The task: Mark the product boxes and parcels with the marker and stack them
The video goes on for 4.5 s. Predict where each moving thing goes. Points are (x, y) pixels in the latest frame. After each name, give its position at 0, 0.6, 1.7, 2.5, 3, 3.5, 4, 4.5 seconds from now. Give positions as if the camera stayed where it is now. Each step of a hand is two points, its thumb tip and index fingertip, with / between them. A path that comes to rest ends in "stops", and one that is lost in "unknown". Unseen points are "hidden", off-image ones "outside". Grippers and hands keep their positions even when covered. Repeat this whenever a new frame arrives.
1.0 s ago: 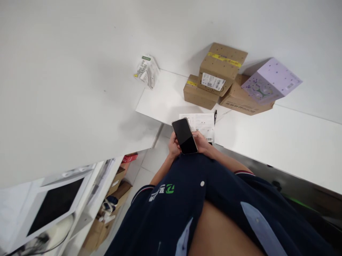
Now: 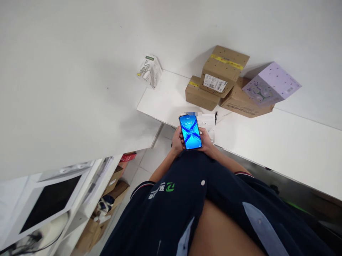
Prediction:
smartphone: (191, 131) (226, 125) (234, 136) stops
large white avocado Super Meal box: (205, 124) (197, 128) hidden (163, 94) (171, 81) (179, 77) stops
left hand: (183, 125)/(181, 135) (182, 130)/(180, 126) unknown
right hand: (195, 127)/(186, 132) (230, 124)/(220, 124) (222, 133)/(227, 130) (199, 130)/(197, 132) (209, 133)/(207, 136) (212, 139)/(209, 142) (209, 146)/(207, 149) (207, 147)/(205, 150)

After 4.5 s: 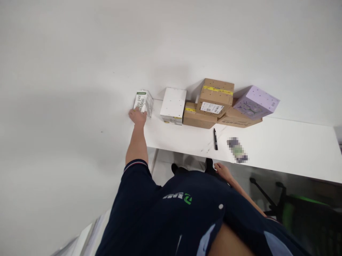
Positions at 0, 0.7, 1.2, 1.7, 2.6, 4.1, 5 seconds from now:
black marker: (215, 139) (215, 139) (215, 139) (215, 139) (215, 139) (216, 137) (226, 142)
small white avocado Super Meal box: (143, 104) (169, 147) (194, 142) (193, 141) (195, 142) stops
left hand: (146, 113)/(138, 108) (172, 159)/(164, 152) unknown
right hand: (215, 164)/(214, 168) (205, 156)/(205, 159) (206, 139)/(204, 139) (204, 141)/(204, 140) (208, 144)/(210, 142) (213, 141)/(213, 133) (216, 133)/(214, 136)

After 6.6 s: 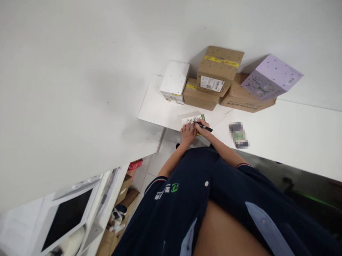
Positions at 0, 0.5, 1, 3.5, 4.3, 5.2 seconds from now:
smartphone: (239, 135) (239, 135) (239, 135) (194, 134) (195, 134) (241, 134)
black marker: (204, 127) (204, 127) (220, 123) (214, 121) stops
left hand: (196, 130)/(193, 123) (196, 130)/(193, 124) (196, 130)/(193, 124) (187, 129)/(189, 132) unknown
right hand: (196, 124)/(196, 123) (196, 123)/(196, 123) (217, 118)/(217, 115) (198, 127)/(191, 130) (199, 127)/(191, 130) (234, 132)/(241, 129)

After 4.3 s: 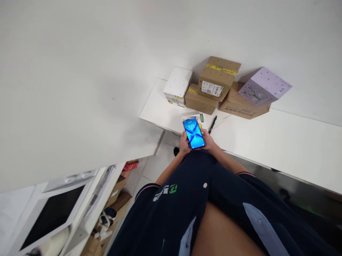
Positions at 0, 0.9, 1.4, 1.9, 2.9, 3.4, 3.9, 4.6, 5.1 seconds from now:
smartphone: (194, 134) (238, 138) stops
large white avocado Super Meal box: (178, 85) (178, 85) (178, 85) (178, 85) (178, 85) (178, 85) (178, 85) (169, 92) (188, 125)
small white avocado Super Meal box: (196, 119) (194, 124) (194, 124) (189, 126) (165, 120) (151, 96) (152, 89) (154, 79) (154, 79)
right hand: (198, 129)/(190, 131) (231, 137)/(238, 135) (200, 127)/(202, 127) (202, 123)/(201, 125) (200, 125)/(198, 128) (201, 131)/(199, 134) (208, 137)/(206, 139) (208, 134)/(206, 137) (204, 123)/(202, 125)

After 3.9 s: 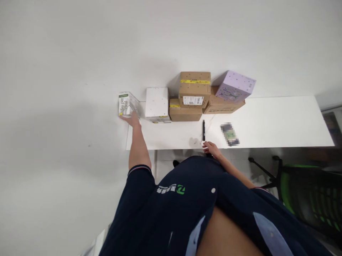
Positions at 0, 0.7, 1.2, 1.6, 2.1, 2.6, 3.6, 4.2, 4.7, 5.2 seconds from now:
large white avocado Super Meal box: (158, 104) (151, 113) (183, 139) (183, 136) (184, 137) (185, 137) (185, 137) stops
small white avocado Super Meal box: (131, 116) (129, 106) stops
right hand: (204, 142)/(203, 145) (204, 139)/(202, 142) (197, 131)/(195, 133) (198, 134)/(197, 131) (198, 135)/(197, 130) (204, 143)/(202, 139) (202, 140)/(198, 132) (205, 135)/(202, 135) (202, 136)/(200, 133) (203, 142)/(200, 135)

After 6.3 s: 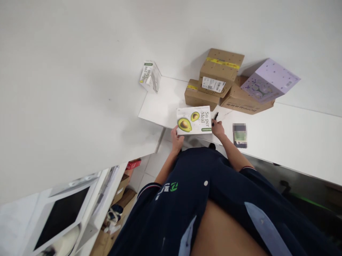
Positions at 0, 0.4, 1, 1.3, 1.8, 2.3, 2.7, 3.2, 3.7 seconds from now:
black marker: (215, 118) (217, 125) (222, 122) (208, 128) (204, 127) (204, 127) (211, 125) (218, 126) (212, 133)
left hand: (183, 135)/(178, 126) (190, 137)/(186, 126) (193, 135)/(191, 124) stops
right hand: (210, 125)/(212, 120) (215, 124)/(215, 122) (217, 116)/(215, 117) (197, 124)/(198, 122) (196, 124)/(196, 124) (196, 124)/(196, 124) (202, 120)/(203, 121) (220, 126)/(218, 118) (228, 131)/(239, 124)

